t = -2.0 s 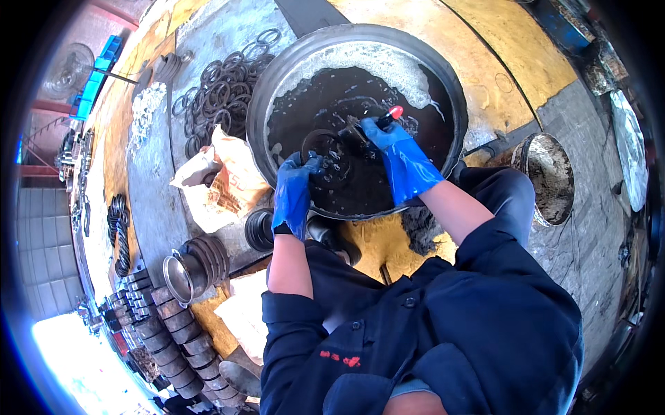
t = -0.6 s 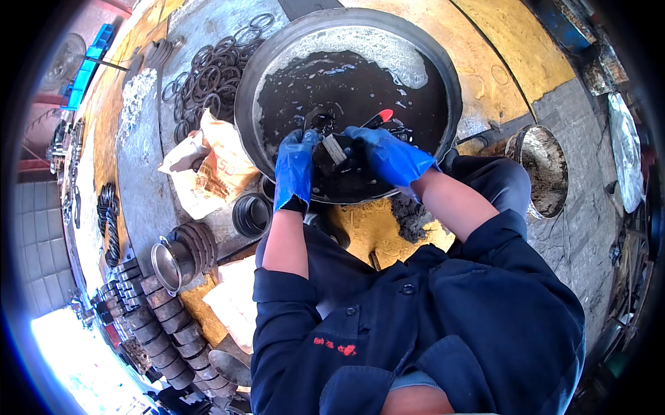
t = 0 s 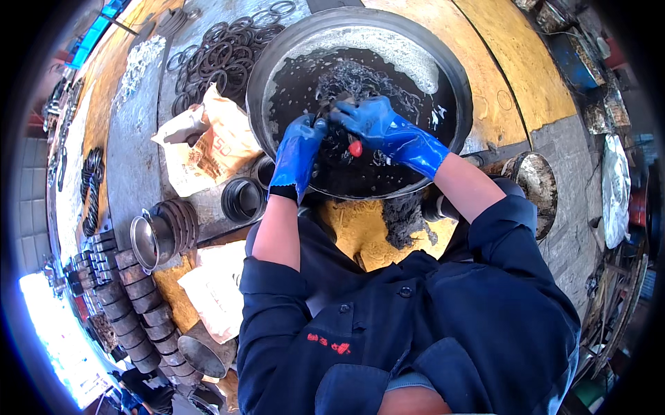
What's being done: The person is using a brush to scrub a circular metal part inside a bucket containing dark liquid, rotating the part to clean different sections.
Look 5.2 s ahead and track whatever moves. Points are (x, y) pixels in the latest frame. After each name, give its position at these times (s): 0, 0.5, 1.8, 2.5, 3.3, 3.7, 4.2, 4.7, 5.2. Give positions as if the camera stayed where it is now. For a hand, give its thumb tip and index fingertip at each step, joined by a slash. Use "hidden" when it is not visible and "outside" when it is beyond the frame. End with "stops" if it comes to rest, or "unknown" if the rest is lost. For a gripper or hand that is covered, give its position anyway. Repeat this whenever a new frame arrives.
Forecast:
black brush with red-tipped handle: (345, 124) (370, 131) (387, 119) (379, 111) (374, 120) (387, 109) (362, 131) (346, 124) (378, 115)
dark metal ring: (335, 122) (348, 115) (343, 107) (338, 117) (346, 113) (349, 127) (343, 125) (340, 122) (329, 121)
left hand: (324, 123)/(324, 123) (340, 115)/(335, 113) (323, 118)/(314, 110) (324, 119)/(316, 115) (335, 120)/(330, 116) (335, 130)/(334, 115) (337, 125)/(338, 125) (329, 130)/(333, 122) (321, 124)/(321, 117)
right hand: (351, 128)/(333, 112) (366, 126)/(356, 134) (366, 127)/(372, 126) (371, 110)/(367, 107) (363, 125)/(366, 117) (377, 112)/(375, 108) (348, 136)/(344, 129) (338, 122)/(335, 113) (371, 112)/(373, 115)

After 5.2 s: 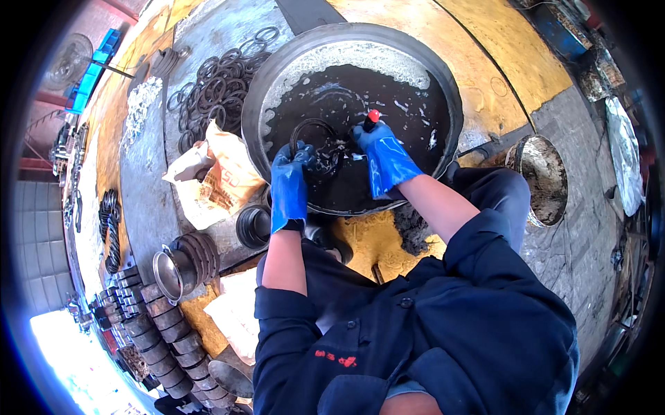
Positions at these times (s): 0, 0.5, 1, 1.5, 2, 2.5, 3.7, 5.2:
black brush with red-tipped handle: (364, 129) (348, 112) (351, 123) (337, 130) (333, 170) (342, 138) (351, 113) (358, 141)
dark metal ring: (315, 145) (323, 143) (325, 141) (321, 155) (310, 154) (298, 144) (310, 142) (310, 145)
left hand: (307, 150)/(307, 143) (317, 148)/(319, 140) (317, 150)/(317, 140) (300, 145)/(315, 148) (297, 149)/(307, 153) (283, 149)/(292, 149) (293, 146)/(303, 149) (295, 147)/(304, 148)
right hand: (356, 126)/(360, 129) (339, 108)/(337, 109) (347, 123)/(334, 119) (334, 137)/(327, 140) (334, 179)/(331, 172) (333, 135)/(328, 136) (342, 119)/(339, 111) (356, 149)/(356, 140)

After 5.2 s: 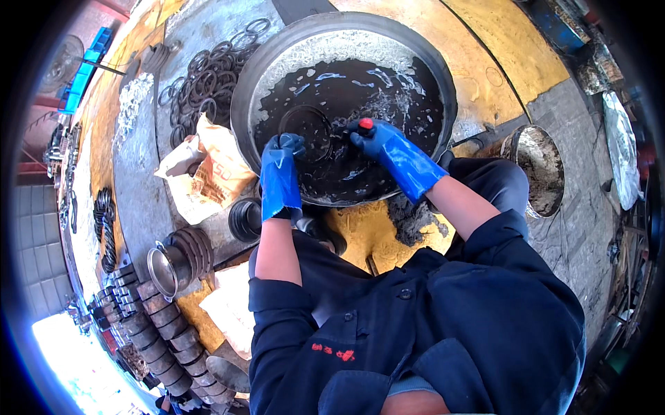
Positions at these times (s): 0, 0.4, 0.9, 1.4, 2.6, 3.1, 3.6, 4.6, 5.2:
black brush with red-tipped handle: (353, 131) (342, 100) (357, 128) (354, 128) (351, 125) (330, 103) (335, 149) (334, 137) (338, 133)
dark metal ring: (304, 135) (312, 130) (294, 116) (313, 128) (302, 130) (300, 136) (290, 133) (316, 129) (294, 132)
left hand: (290, 137)/(299, 137) (296, 132)/(303, 134) (276, 127)/(283, 124) (306, 135)/(285, 117) (292, 129)/(295, 127) (287, 133)/(289, 130) (278, 130)/(281, 129) (304, 128)/(308, 124) (280, 129)/(281, 128)
right hand: (351, 138)/(352, 129) (337, 104)/(333, 94) (344, 128)/(344, 128) (342, 138)/(345, 131) (341, 128)/(341, 127) (323, 109)/(315, 100) (333, 147)/(325, 151) (323, 144)/(323, 143) (327, 133)/(323, 131)

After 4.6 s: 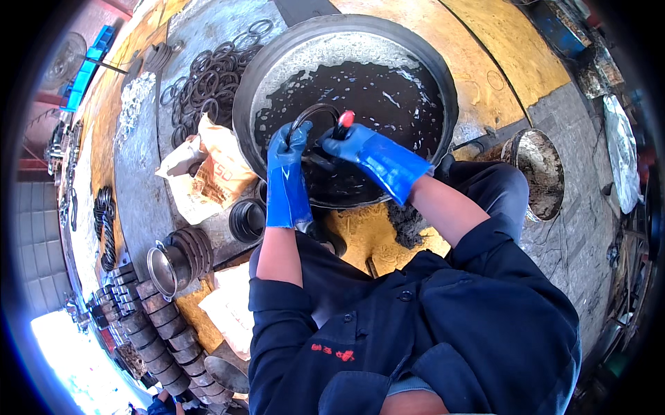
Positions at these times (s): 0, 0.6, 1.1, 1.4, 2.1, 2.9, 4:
black brush with red-tipped handle: (334, 140) (337, 136) (334, 128) (367, 117) (380, 99) (336, 155) (384, 97)
dark metal ring: (316, 132) (294, 135) (299, 141) (306, 140) (326, 130) (321, 140) (302, 112)
left hand: (304, 130)/(308, 127) (280, 132)/(281, 130) (282, 133)/(288, 131) (291, 131)/(296, 129) (323, 139)/(324, 130) (316, 142)/(321, 145) (285, 129)/(284, 121)
right hand: (323, 146)/(322, 145) (326, 135)/(323, 134) (333, 129)/(321, 121) (358, 117)/(356, 114) (374, 99)/(372, 98) (332, 163)/(326, 156) (377, 91)/(369, 91)

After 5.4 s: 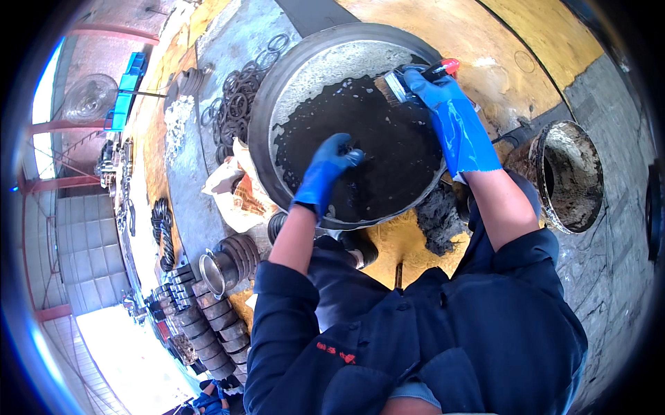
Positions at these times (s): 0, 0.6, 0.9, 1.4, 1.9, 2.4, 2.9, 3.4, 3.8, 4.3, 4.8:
black brush with red-tipped handle: (415, 80) (420, 79) (421, 77) (404, 102) (347, 149) (373, 132) (354, 125) (362, 125) (355, 142) (345, 170) (369, 127)
dark metal ring: hidden hidden (397, 150) (378, 165) (344, 160) (331, 155) (340, 155) (338, 144) (342, 163) (334, 154) (324, 155)
left hand: (354, 153)/(344, 137) (410, 154)/(399, 126) (404, 165)/(395, 140) (369, 171)/(368, 161) (335, 165)/(338, 159) (326, 164)/(326, 157) (336, 164)/(338, 154) (336, 162)/(333, 149) (319, 155)/(338, 158) (316, 155)/(327, 161) (305, 156)/(314, 158)
right hand: (406, 74)/(404, 77) (412, 75)/(411, 77) (412, 76)/(409, 77) (397, 106)/(401, 104) (335, 153)/(330, 146) (368, 128)/(371, 131) (348, 126)/(344, 122) (361, 120)/(352, 127) (348, 146)/(344, 151) (349, 182)/(351, 173) (361, 140)/(364, 130)

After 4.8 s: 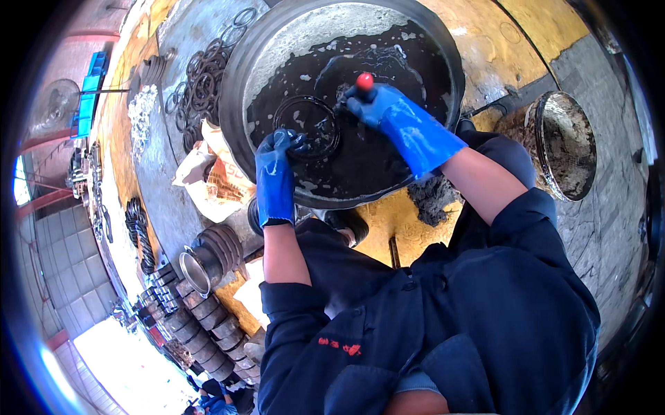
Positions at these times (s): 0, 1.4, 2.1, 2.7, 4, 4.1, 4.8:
black brush with red-tipped handle: (354, 94) (346, 93) (367, 99) (360, 121) (359, 110) (357, 121) (357, 103)
dark metal ring: (306, 128) (324, 127) (304, 122) (306, 113) (319, 116) (319, 116) (310, 105)
left hand: (285, 131)/(295, 132) (303, 130)/(312, 132) (285, 129)/(294, 129) (289, 126)/(294, 125) (303, 123)/(307, 126) (301, 124)/(307, 126) (296, 127)/(290, 121)
right hand: (347, 108)/(348, 98) (344, 101)/(339, 90) (357, 106)/(360, 97) (350, 124)/(351, 124) (350, 118)/(352, 117) (351, 122)/(351, 129) (341, 116)/(348, 113)

